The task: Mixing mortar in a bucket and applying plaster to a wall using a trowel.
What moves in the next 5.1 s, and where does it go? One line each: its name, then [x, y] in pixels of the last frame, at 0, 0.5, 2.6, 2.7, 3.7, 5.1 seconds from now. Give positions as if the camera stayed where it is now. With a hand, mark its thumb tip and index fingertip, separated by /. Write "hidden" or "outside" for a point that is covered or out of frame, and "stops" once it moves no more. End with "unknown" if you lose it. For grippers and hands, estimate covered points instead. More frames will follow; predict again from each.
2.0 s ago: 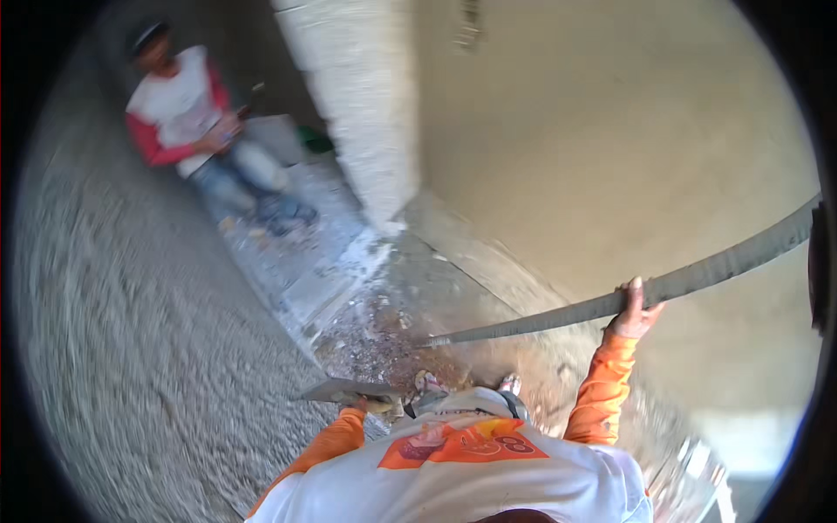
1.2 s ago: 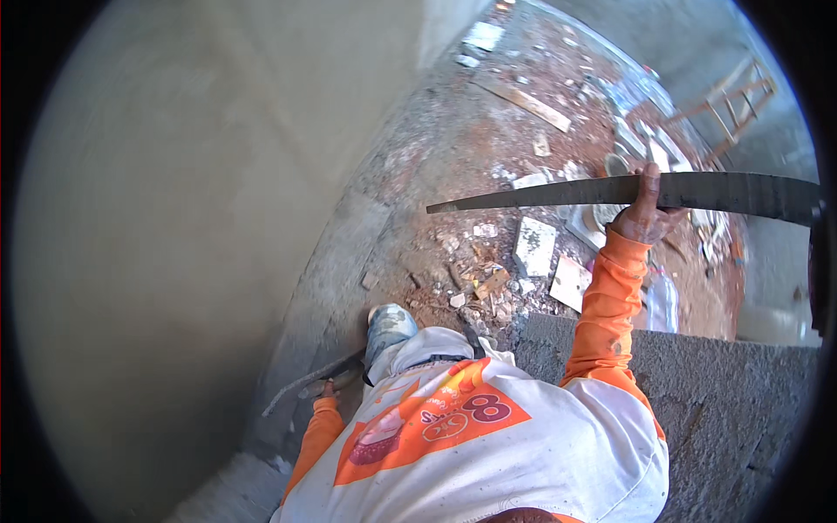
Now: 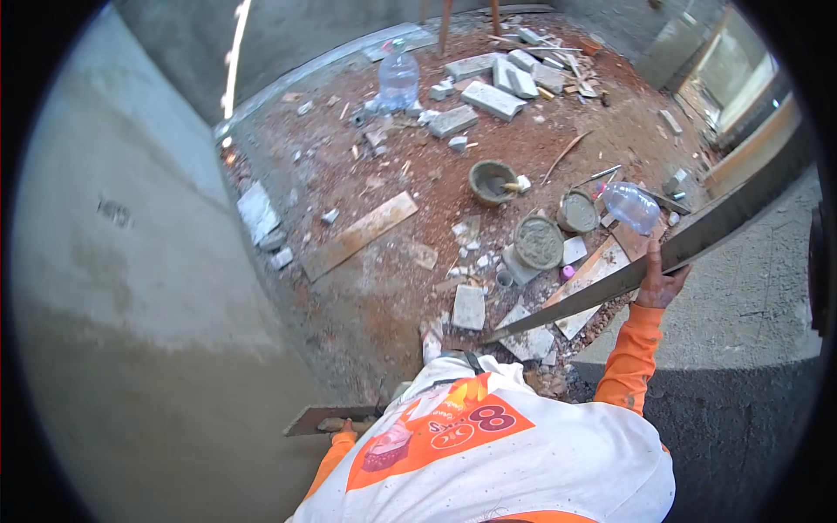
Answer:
long metal straightedge: [660, 259] [686, 225] [691, 70] [693, 74] [682, 38] [594, 15]
long plastering float with wooden handle: [333, 420] [327, 288] [567, 45] [569, 44] [595, 48] [661, 76]
left hand: [352, 418]/[337, 433] [343, 290]/[323, 299] [572, 48]/[564, 48] [575, 48]/[567, 48] [601, 50]/[596, 51] [660, 73]/[665, 79]
right hand: [655, 242]/[678, 238] [625, 139]/[649, 144] [722, 39]/[727, 45] [723, 42]/[728, 48] [664, 1]/[669, 3] outside

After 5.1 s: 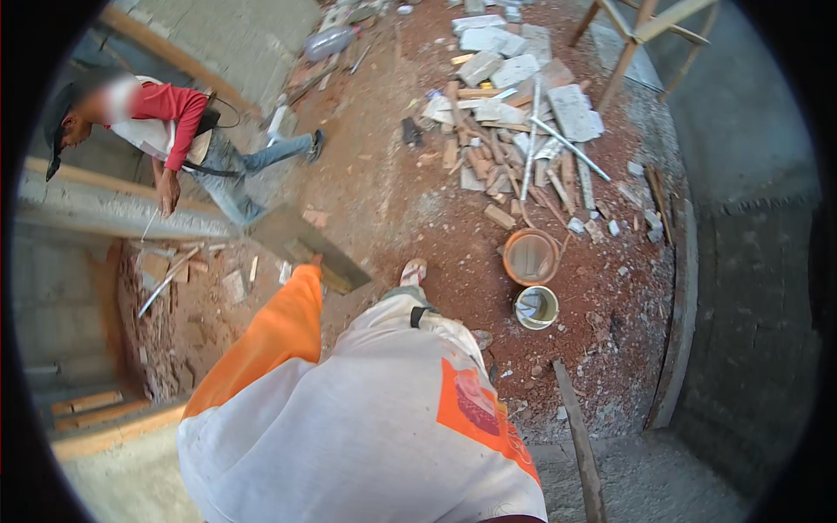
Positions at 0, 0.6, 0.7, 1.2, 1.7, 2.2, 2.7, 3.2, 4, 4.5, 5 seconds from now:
long metal straightedge: [585, 458] [564, 322] stops
long plastering float with wooden handle: [309, 248] [295, 163] [295, 147] [426, 177] [460, 228] [466, 237] [469, 241] [461, 240] [467, 236] [465, 225] [467, 180]
clear plastic cup: hidden hidden hidden hidden hidden [550, 285] [528, 262] [496, 241] [484, 245] [518, 268] [510, 251]
left hand: [312, 254]/[300, 263] [306, 160]/[308, 170] [310, 149]/[307, 159] [436, 189]/[428, 186] [467, 239]/[453, 234] [471, 241]/[459, 237] [461, 262]/[453, 260] [469, 239]/[459, 238] [478, 230]/[474, 236] [454, 248]/[448, 246] [473, 225]/[469, 221]
right hand: [685, 430]/[688, 450] [583, 431]/[580, 439] [530, 383]/[533, 393] [513, 304]/[513, 309] [525, 314]/[527, 322] [540, 286]/[543, 289] [527, 259]/[531, 263] [496, 248]/[505, 248] [487, 233]/[492, 246] [521, 260]/[524, 273] [509, 246]/[513, 250]

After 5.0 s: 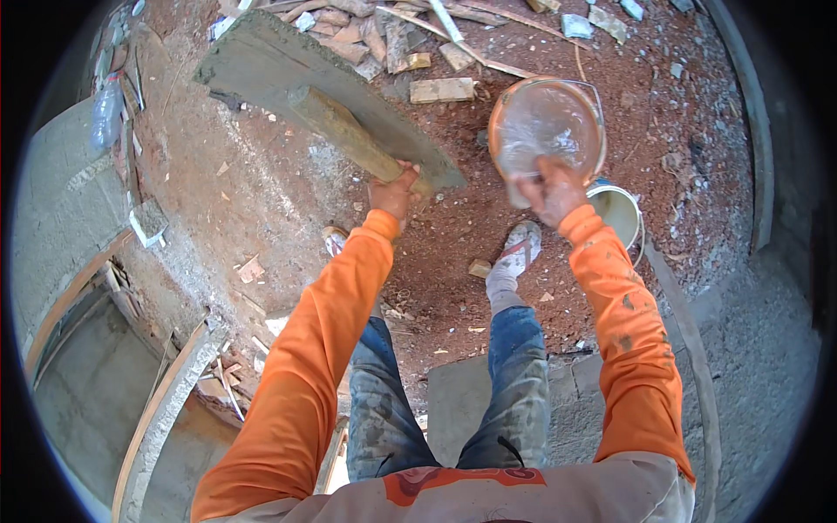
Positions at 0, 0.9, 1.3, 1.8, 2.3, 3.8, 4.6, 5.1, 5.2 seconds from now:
long plastering float with wooden handle: [333, 105] [294, 162] [340, 222] [396, 251] [387, 276] [286, 177] [281, 222] [558, 329] [578, 465]
clear plastic cup: [524, 183] [543, 149] [551, 136] [544, 231] [486, 171] [557, 137] [522, 151] [595, 210] [595, 210]
left hand: [415, 170]/[404, 166] [376, 180]/[366, 173] [332, 220]/[343, 214] [385, 249]/[396, 241] [426, 236]/[425, 222] [376, 204]/[379, 186] [349, 215]/[346, 197] [429, 311]/[432, 287] [437, 336]/[454, 316]
right hand: [517, 178]/[528, 173] [534, 163]/[550, 162] [543, 146]/[561, 142] [532, 210]/[542, 205] [505, 132]/[496, 183] [571, 135]/[585, 142] [543, 160]/[532, 175] [585, 479]/[615, 448] [579, 484]/[597, 461]

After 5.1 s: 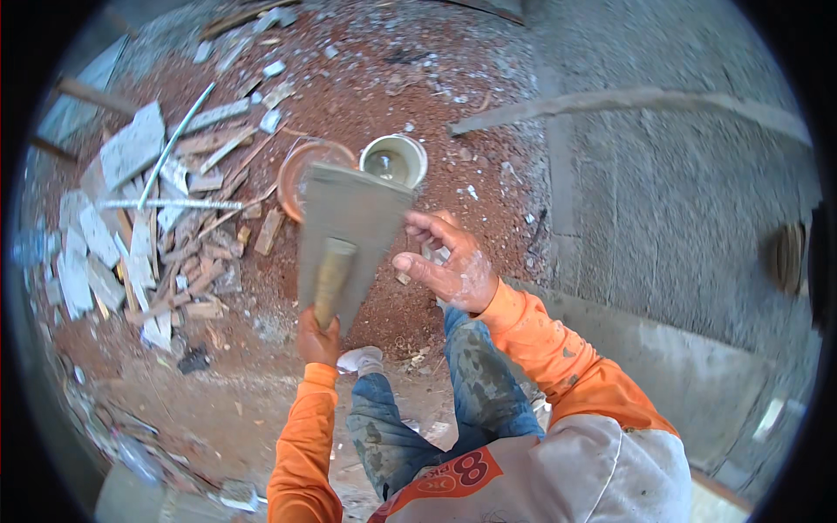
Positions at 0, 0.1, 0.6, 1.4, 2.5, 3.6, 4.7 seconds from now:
long plastering float with wooden handle: [345, 246] [410, 263] [566, 210] [571, 178] stops
left hand: [332, 319]/[317, 308] [359, 327]/[346, 307] [432, 322]/[419, 301] [442, 401]/[400, 409] [396, 429]/[381, 428] [198, 489]/[201, 484] [74, 433]/[80, 434]
right hand: [403, 262]/[409, 230] [461, 270]/[464, 246] [605, 218]/[604, 232] [541, 193]/[537, 193] [308, 205]/[298, 177] [69, 410]/[69, 405] unknown

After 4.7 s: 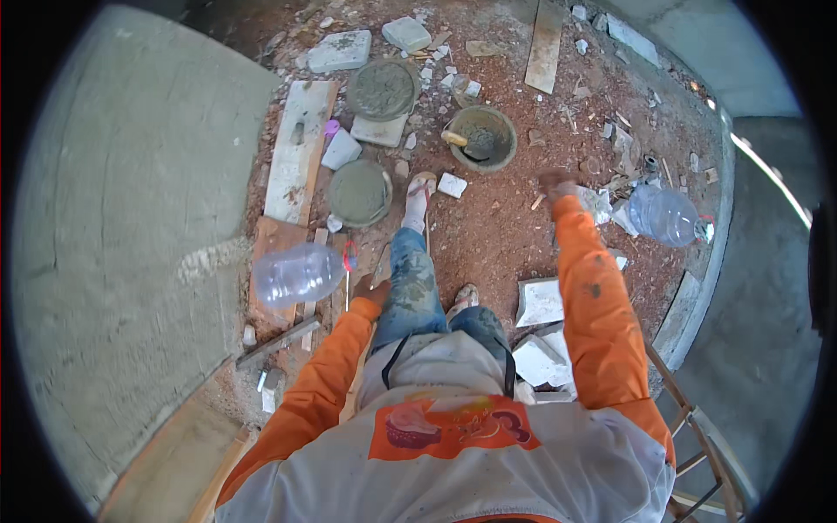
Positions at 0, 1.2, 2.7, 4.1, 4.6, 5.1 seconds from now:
small bucket full of wet mortar: [360, 194] [356, 201] hidden [467, 464] [456, 491] [450, 509]
nearly empty mortar-coated bucket: [481, 139] [477, 145] [438, 425] [298, 451] [328, 481] outside
pointed trowel with wooden handle: [460, 140] [449, 110] [458, 446] [287, 483] [319, 503] outside
left hand: [382, 286]/[370, 279] [353, 221]/[351, 228] [431, 169]/[423, 165] [481, 475]/[478, 479] [468, 503]/[464, 507] [459, 520]/[458, 522]
right hand: [539, 176]/[539, 173] [430, 142]/[443, 138] [429, 428]/[428, 435] [288, 476]/[285, 472] [323, 497]/[323, 495] outside

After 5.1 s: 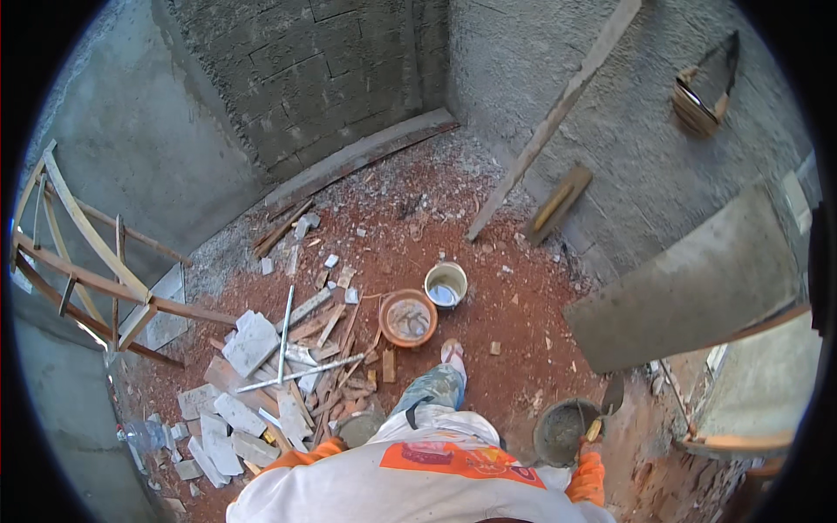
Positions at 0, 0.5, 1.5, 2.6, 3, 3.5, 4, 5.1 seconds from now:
clear plastic cup: hidden hidden hidden hidden hidden hidden [425, 347] [324, 166]
small bucket full of wet mortar: [362, 429] [382, 349] [416, 274] [367, 258] [371, 266] stops
nearly empty mortar-coated bucket: [569, 433] [575, 232] [475, 142] [353, 184] [354, 202] stops
pointed trowel with wooden handle: [604, 409] [595, 176] [459, 97] [342, 159] [342, 170] [336, 184] [342, 232] [329, 174]
left hand: [337, 430]/[339, 432] [360, 362]/[362, 363] [389, 274]/[394, 269] [362, 255]/[367, 254] [395, 283]/[400, 288] [462, 224]/[468, 229] [421, 343]/[432, 348] [330, 166]/[321, 170]
right hand: [587, 432]/[595, 429] [601, 221]/[604, 216] [474, 111]/[477, 114] [348, 163]/[352, 165] [356, 172]/[354, 171] [348, 174]/[350, 173] [355, 225]/[356, 230] [332, 177]/[338, 182]

